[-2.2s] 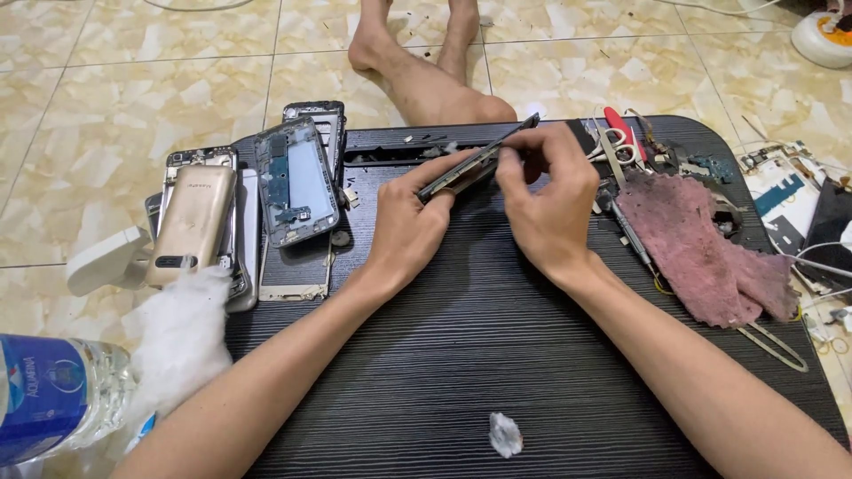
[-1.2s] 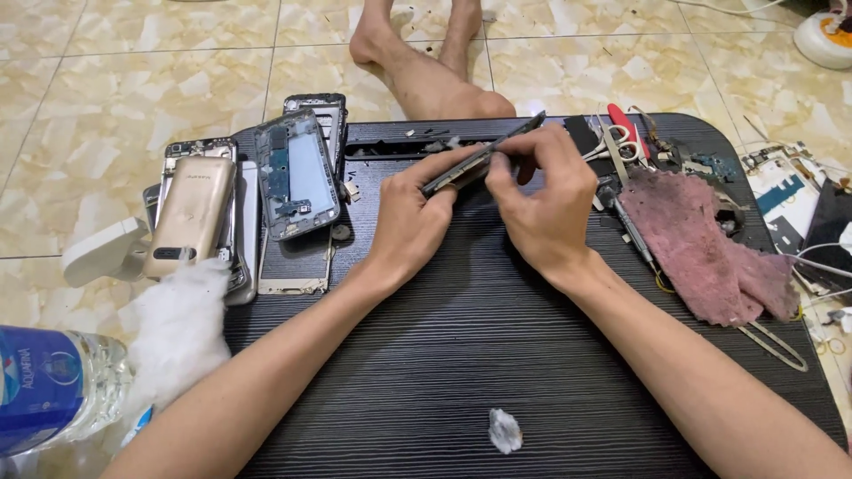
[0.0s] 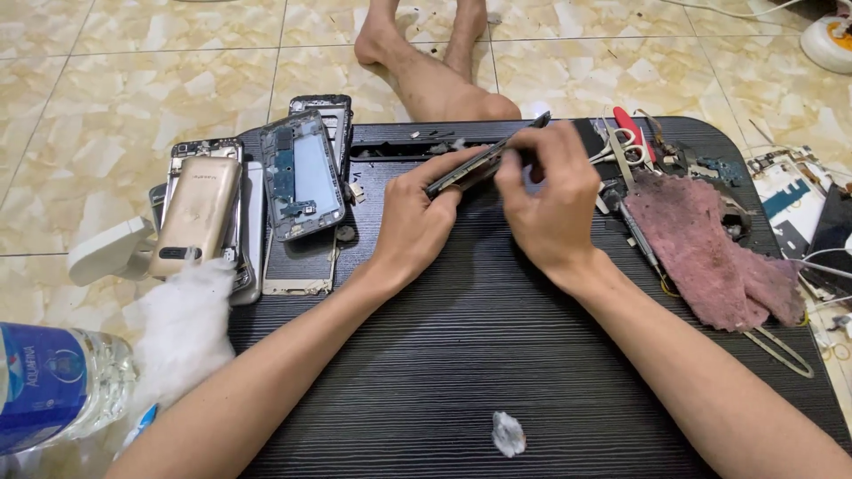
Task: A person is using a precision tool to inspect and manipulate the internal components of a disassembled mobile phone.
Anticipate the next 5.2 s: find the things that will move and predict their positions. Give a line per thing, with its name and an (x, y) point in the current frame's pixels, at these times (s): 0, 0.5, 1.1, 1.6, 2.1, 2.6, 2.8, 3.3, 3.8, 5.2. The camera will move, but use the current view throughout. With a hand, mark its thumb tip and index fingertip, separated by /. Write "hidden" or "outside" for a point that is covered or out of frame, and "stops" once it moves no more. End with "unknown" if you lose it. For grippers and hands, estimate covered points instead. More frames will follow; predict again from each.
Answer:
right hand: (506, 147)/(507, 144) (514, 145)/(513, 143) (499, 152)/(501, 150) (503, 152)/(502, 149) (493, 158)/(494, 152) (489, 162)/(488, 157) (500, 156)/(499, 152) stops

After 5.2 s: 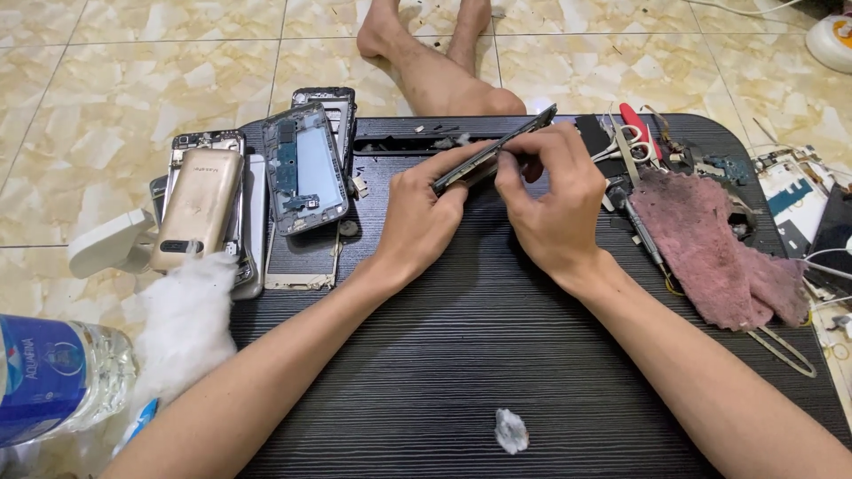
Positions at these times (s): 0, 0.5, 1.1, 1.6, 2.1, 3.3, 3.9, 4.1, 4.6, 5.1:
right hand: (504, 148)/(503, 145) (506, 146)/(508, 143) (505, 148)/(505, 143) (505, 148)/(504, 145) (504, 147)/(506, 144) (504, 145)/(502, 141) (504, 145)/(506, 142) (502, 148)/(501, 143) (492, 155)/(491, 150) (485, 162)/(484, 155)

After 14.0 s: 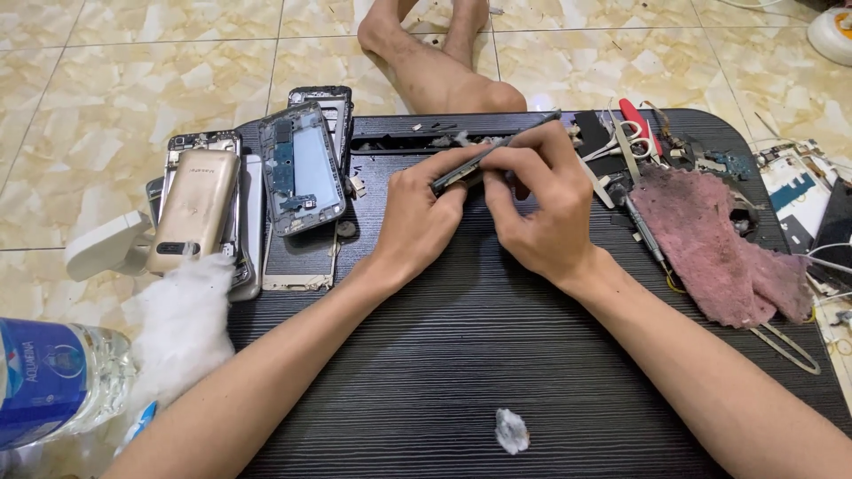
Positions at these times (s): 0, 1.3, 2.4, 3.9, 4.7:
right hand: (490, 161)/(477, 158) (502, 154)/(492, 152) (502, 148)/(489, 146) (504, 146)/(494, 148) (506, 149)/(497, 153)

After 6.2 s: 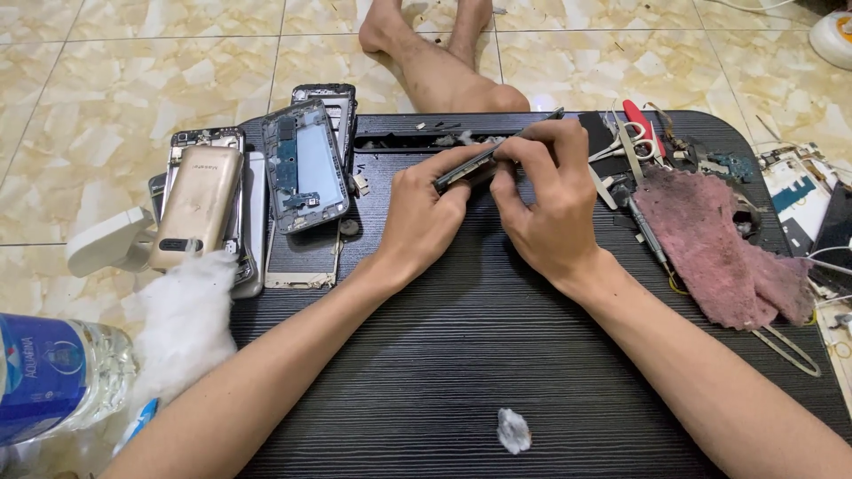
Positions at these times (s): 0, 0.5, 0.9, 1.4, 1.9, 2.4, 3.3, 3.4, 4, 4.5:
right hand: (508, 156)/(498, 148) (503, 158)/(492, 152) (511, 153)/(497, 152) (506, 153)/(489, 154) (504, 154)/(482, 153) (502, 153)/(478, 157) (511, 153)/(491, 157) (503, 157)/(482, 161) stops

